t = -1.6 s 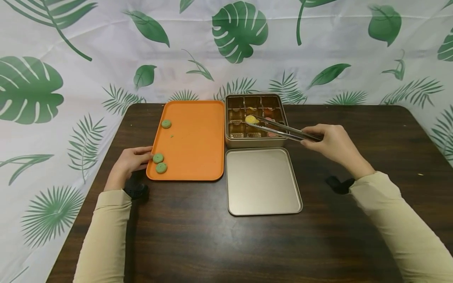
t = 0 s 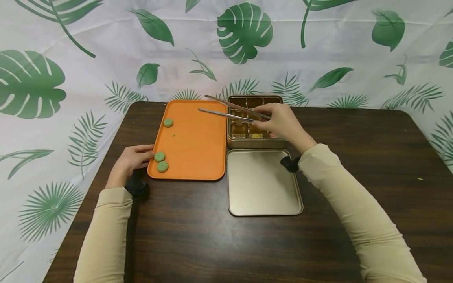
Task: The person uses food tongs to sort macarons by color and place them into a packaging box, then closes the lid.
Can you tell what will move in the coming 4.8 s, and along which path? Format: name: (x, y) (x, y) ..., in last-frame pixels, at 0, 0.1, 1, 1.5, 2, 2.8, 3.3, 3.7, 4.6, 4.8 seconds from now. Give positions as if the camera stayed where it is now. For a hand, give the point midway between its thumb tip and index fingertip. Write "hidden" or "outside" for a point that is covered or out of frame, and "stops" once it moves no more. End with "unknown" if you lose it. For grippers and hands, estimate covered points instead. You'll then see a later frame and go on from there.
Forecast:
metal food tongs: (236, 112) (224, 113) (196, 124) (195, 127) (199, 123) (232, 100) (264, 111) (266, 113) (226, 126) (210, 145)
green macaron: (168, 123) (168, 123) (168, 123) (168, 124) (171, 117) (204, 87) (236, 100) (240, 102) (236, 109) (236, 109)
right hand: (255, 118) (243, 118) (205, 125) (202, 129) (206, 125) (249, 107) (277, 117) (280, 118) (243, 134) (229, 147)

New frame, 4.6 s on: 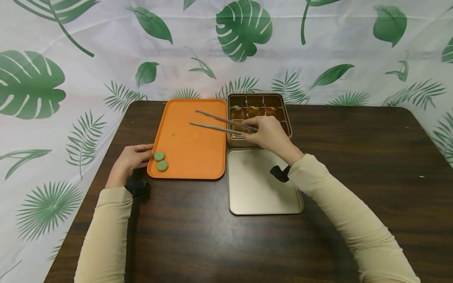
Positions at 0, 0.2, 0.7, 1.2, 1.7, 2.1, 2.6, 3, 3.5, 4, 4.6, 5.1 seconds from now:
metal food tongs: (226, 125) (209, 144) (197, 164) (194, 166) (197, 164) (209, 149) (241, 125) (262, 121) (269, 124) (269, 124) (247, 129) (215, 142)
green macaron: (163, 166) (163, 166) (163, 166) (162, 166) (165, 163) (175, 144) (208, 114) (231, 110) (238, 112) (238, 121) stops
right hand: (243, 132) (229, 146) (215, 164) (209, 166) (214, 164) (226, 151) (258, 129) (278, 127) (286, 130) (286, 131) (265, 134) (234, 145)

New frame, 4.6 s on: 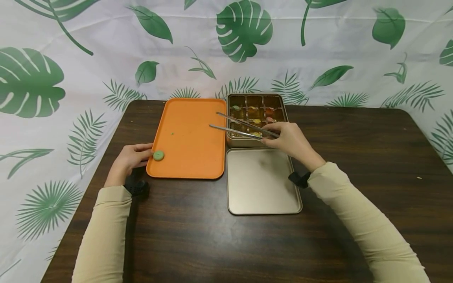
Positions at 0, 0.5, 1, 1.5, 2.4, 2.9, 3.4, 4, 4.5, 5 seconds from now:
metal food tongs: (246, 129) (215, 142) (198, 154) (191, 157) (196, 155) (214, 143) (244, 128) (267, 130) (275, 136) (275, 136)
green macaron: (159, 156) (159, 156) (159, 156) (159, 156) (165, 153) (181, 137) (210, 120) (232, 120) (240, 125) (238, 134)
right hand: (265, 134) (234, 145) (214, 154) (206, 158) (211, 156) (232, 146) (263, 134) (286, 136) (295, 142) (294, 142)

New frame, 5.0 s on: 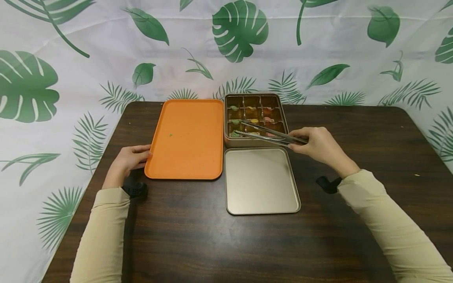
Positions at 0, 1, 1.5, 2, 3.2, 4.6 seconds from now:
metal food tongs: (272, 135) (298, 121) (321, 123) (335, 131) (339, 145) (347, 147)
left hand: (155, 149) (155, 149) (154, 149) (154, 149) (153, 149) (229, 183)
right hand: (292, 141) (314, 130) (334, 131) (347, 138) (348, 146) (294, 182)

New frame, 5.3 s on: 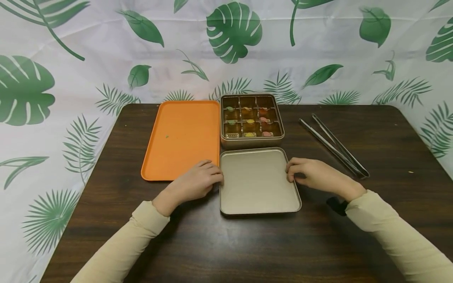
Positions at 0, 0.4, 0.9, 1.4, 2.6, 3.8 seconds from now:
square metal box lid: (258, 180) (258, 164) (254, 124) (251, 106) (250, 114) (251, 116)
left hand: (221, 182) (219, 165) (216, 127) (221, 109) (231, 111) (237, 113)
right hand: (295, 182) (298, 164) (294, 121) (292, 99) (276, 107) (275, 108)

